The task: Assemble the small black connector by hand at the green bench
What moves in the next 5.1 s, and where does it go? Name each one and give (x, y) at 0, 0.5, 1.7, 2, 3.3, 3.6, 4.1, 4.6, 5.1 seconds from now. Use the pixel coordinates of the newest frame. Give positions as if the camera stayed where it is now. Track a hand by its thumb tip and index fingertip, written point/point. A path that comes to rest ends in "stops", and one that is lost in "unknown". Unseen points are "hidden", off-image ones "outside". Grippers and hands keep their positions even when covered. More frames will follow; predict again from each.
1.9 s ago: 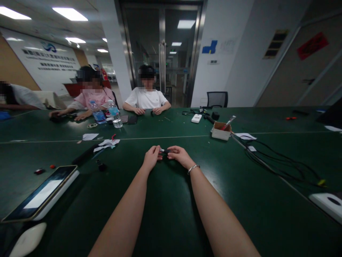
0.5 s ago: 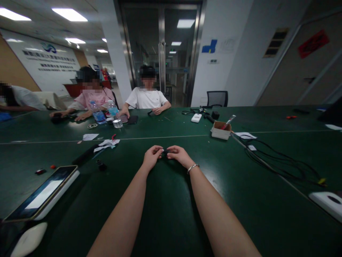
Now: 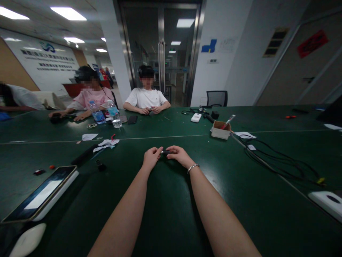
black connector cap: (166, 153) (166, 153) (166, 154) (166, 154) (166, 154) (166, 153) (166, 153) (167, 153) (176, 153)

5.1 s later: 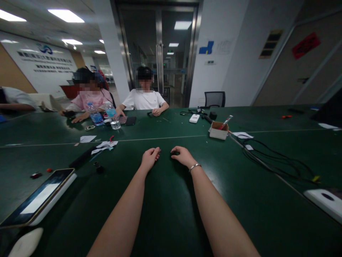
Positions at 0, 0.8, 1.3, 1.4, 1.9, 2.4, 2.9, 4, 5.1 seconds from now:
black connector cap: (174, 153) (222, 157) stops
black connector insert with metal tip: (159, 151) (160, 143) (224, 141) (226, 144) (225, 150) stops
black connector with metal tip: (98, 168) (98, 168) (120, 163) (123, 163) (143, 158) (163, 154) stops
left hand: (160, 148)/(161, 152) (166, 145)/(163, 147) (112, 151)/(104, 153) unknown
right hand: (171, 157)/(171, 153) (162, 150)/(158, 148) (217, 141)/(220, 139) (221, 144)/(223, 142) (219, 152)/(222, 152) (219, 151)/(231, 148) (166, 150)/(165, 151) (167, 153)/(168, 150) (165, 155)/(165, 150)

